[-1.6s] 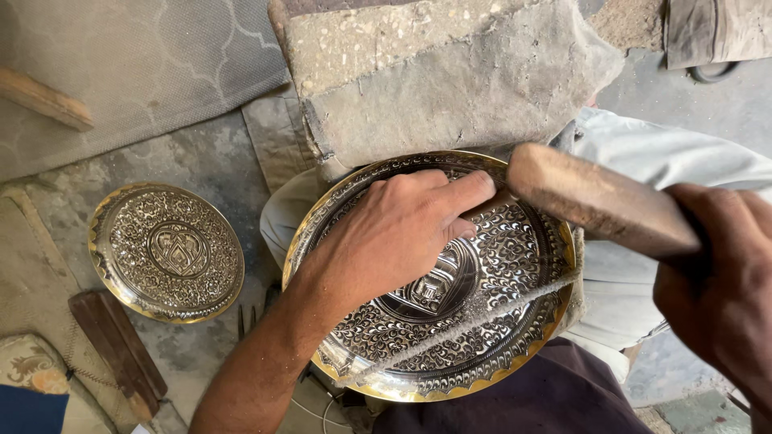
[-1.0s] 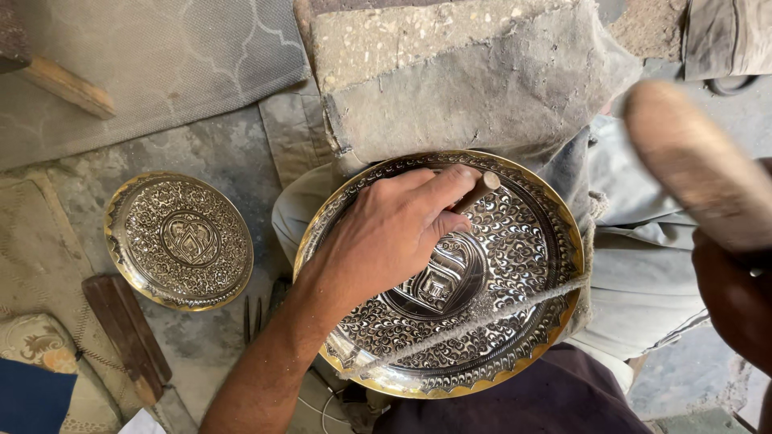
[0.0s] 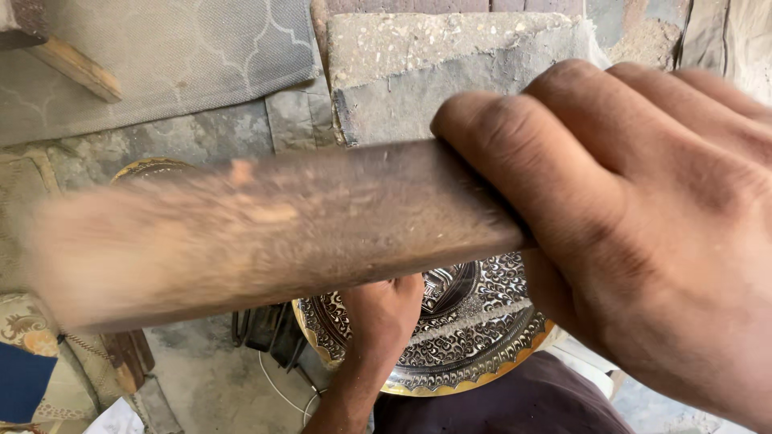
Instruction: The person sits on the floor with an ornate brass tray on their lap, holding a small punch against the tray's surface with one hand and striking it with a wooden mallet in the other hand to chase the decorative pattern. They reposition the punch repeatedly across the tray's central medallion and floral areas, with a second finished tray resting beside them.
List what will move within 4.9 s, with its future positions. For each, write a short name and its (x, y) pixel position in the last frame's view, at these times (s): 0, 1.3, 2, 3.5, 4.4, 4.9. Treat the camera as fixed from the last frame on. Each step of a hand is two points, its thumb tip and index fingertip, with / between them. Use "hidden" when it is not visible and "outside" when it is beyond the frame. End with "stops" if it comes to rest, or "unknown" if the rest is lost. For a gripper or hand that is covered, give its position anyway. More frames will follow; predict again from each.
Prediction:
wooden mallet stick: (386, 217) (600, 233) (629, 146) (616, 263) (594, 181) (658, 171)
small metal punch: hidden (482, 209) (401, 205) (499, 229) (439, 203) (415, 200)
left hand: (410, 236)/(408, 247) (456, 211)/(479, 198) (425, 217)/(405, 207) (462, 219)/(499, 213) (447, 220)/(435, 184) (426, 216)/(415, 183)
right hand: (522, 201)/(468, 115) (632, 267)/(636, 224) (640, 181)/(616, 111) (624, 282)/(645, 252) (637, 201)/(626, 141) (641, 219)/(631, 164)

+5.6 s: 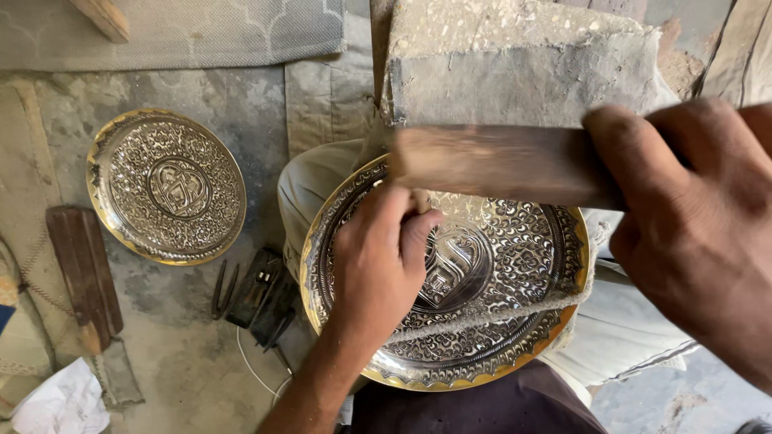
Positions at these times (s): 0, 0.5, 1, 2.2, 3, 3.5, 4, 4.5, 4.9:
wooden mallet stick: (573, 166) (451, 232) (431, 225) (501, 140) (539, 125) (631, 154) (608, 147) (597, 141) (694, 79)
small metal punch: (421, 203) hidden hidden (407, 207) (410, 210) (420, 192) (435, 191) (437, 190) (439, 185)
left hand: (436, 211)/(419, 201) (417, 250)/(395, 239) (417, 241)/(401, 230) (433, 218)/(413, 217) (437, 218)/(415, 219) (435, 210)/(414, 175) (454, 205)/(431, 194) (456, 199)/(433, 189) (455, 200)/(435, 184)
right hand: (641, 193)/(604, 132) (507, 186)/(482, 132) (478, 186)/(430, 130) (576, 143)/(524, 76) (619, 129)/(589, 79) (685, 186)/(677, 110) (679, 162)/(657, 112) (656, 143)/(620, 90) (664, 141)/(633, 88)

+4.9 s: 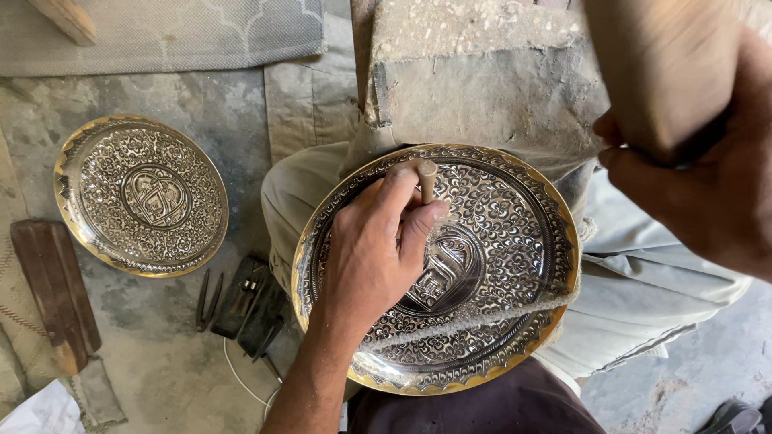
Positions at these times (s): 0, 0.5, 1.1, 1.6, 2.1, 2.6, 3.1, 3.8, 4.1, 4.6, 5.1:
wooden mallet stick: (669, 78) (659, 86) (589, 161) (617, 138) (633, 122) (616, 138) (631, 187) (586, 137) (534, 126) (579, 108) (585, 98)
small metal punch: (427, 187) (427, 186) (432, 192) (371, 199) (384, 183) (447, 168) (437, 159) (406, 160) (375, 178) (376, 197) (366, 180)
left hand: (444, 201)/(423, 187) (445, 203)/(426, 181) (446, 202)/(427, 183) (402, 201)/(379, 208) (408, 193)/(388, 185) (451, 191)/(446, 157) (441, 185)/(435, 151) (415, 180)/(401, 155) (399, 185)/(376, 182) (399, 194)/(376, 200) (407, 194)/(373, 184)
right hand: (643, 139)/(612, 88) (600, 157)/(608, 80) (654, 170)/(626, 133) (670, 179)/(678, 90) (547, 129)/(515, 90) (630, 179)/(632, 117) (621, 227)/(651, 172) (577, 139)/(566, 103) (539, 123)/(502, 80) (495, 147)/(480, 110) (618, 130)/(667, 76)

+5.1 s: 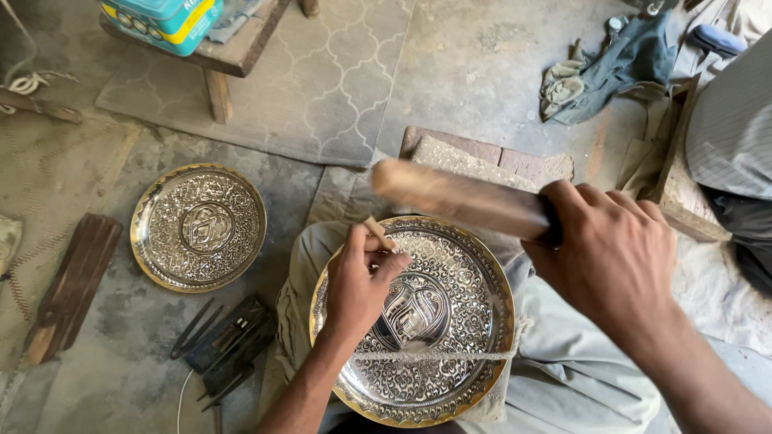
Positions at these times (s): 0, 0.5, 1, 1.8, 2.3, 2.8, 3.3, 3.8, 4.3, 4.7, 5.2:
wooden mallet stick: (519, 212) (508, 208) (481, 234) (483, 233) (478, 235) (472, 234) (466, 215) (475, 217) (501, 220) (468, 225) (496, 212)
small metal punch: (382, 237) (417, 244) (417, 251) (418, 253) (417, 255) (417, 255) (419, 249) (417, 250) (402, 249) stops
left hand: (407, 254)/(386, 242) (423, 262)/(414, 237) (424, 263)/(414, 243) (423, 264)/(415, 240) (423, 264)/(415, 240) (423, 264)/(416, 239) (422, 266)/(416, 242) (423, 266)/(416, 245) (411, 264)/(400, 251) (414, 266)/(400, 256) (413, 265)/(403, 247)
right hand: (536, 233)/(557, 209) (520, 243)/(531, 210) (511, 244)/(516, 235) (510, 237)/(506, 223) (511, 239)/(505, 228) (505, 247)/(494, 224) (494, 240)/(490, 209) (503, 255)/(504, 229) (508, 262)/(526, 227) (496, 241)/(496, 210) (500, 247)/(510, 203)

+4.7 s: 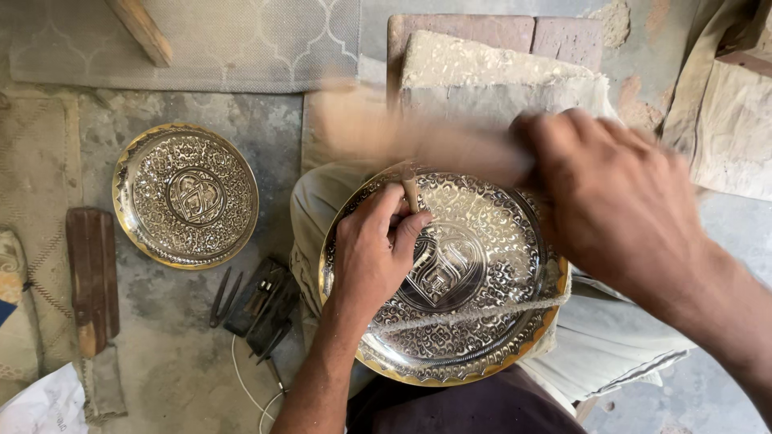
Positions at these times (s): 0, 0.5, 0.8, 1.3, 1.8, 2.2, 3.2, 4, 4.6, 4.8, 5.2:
wooden mallet stick: (495, 151) (533, 126) (502, 157) (519, 163) (517, 153) (528, 147) (523, 154) (536, 200) (541, 135) (521, 172) (589, 232)
small metal punch: (413, 198) (416, 194) (420, 196) (424, 201) (425, 198) (428, 196) (430, 200) (431, 206) (404, 204) (413, 211) (477, 212)
left hand: (431, 213)/(413, 203) (430, 212)/(414, 192) (432, 213)/(415, 187) (432, 213)/(418, 184) (430, 217)/(420, 182) (430, 218)/(422, 184) (432, 223)/(428, 185) (428, 227)/(428, 192) (428, 216)/(408, 216) (434, 218)/(414, 214) (443, 223)/(468, 207)
right hand: (535, 167)/(533, 124) (543, 174)/(553, 109) (566, 174)/(538, 132) (562, 167)/(544, 140) (557, 178)/(541, 124) (578, 193)/(559, 136) (545, 197)/(552, 134) (567, 253)/(576, 190) (536, 192)/(581, 118) (564, 193)/(565, 134) (612, 264)/(619, 220)

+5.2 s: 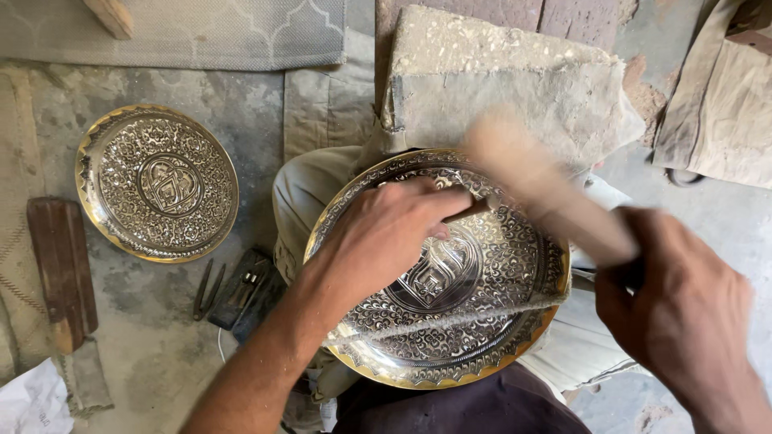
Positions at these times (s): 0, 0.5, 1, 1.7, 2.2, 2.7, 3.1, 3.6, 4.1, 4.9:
wooden mallet stick: (591, 229) (623, 248) (517, 183) (655, 311) (599, 301) (568, 289) (603, 262) (618, 241) (619, 271) (701, 205)
small metal punch: (473, 209) (485, 218) (398, 212) (267, 295) (332, 327) (303, 286) (288, 271) (349, 374) (346, 295) (470, 212)
grey rope strap: (451, 319) (451, 319) (451, 319) (451, 319) (443, 336) (463, 332) (458, 305) (469, 325) stops
left hand: (437, 220)/(464, 203) (447, 220)/(488, 204) (419, 216)/(398, 212) (297, 304)/(278, 286) (337, 356)/(342, 321) (324, 298)/(315, 272) (313, 286)/(306, 262) (343, 389)/(345, 370) (382, 316)/(367, 289) (485, 231)/(474, 217)
right hand: (613, 263)/(623, 217) (606, 272)/(635, 235) (560, 191)/(558, 146) (610, 328)/(627, 324) (556, 328)/(564, 304) (535, 302)/(533, 273) (566, 280)/(557, 245) (579, 263)/(575, 230) (585, 287)/(580, 263) (657, 257)/(716, 198)

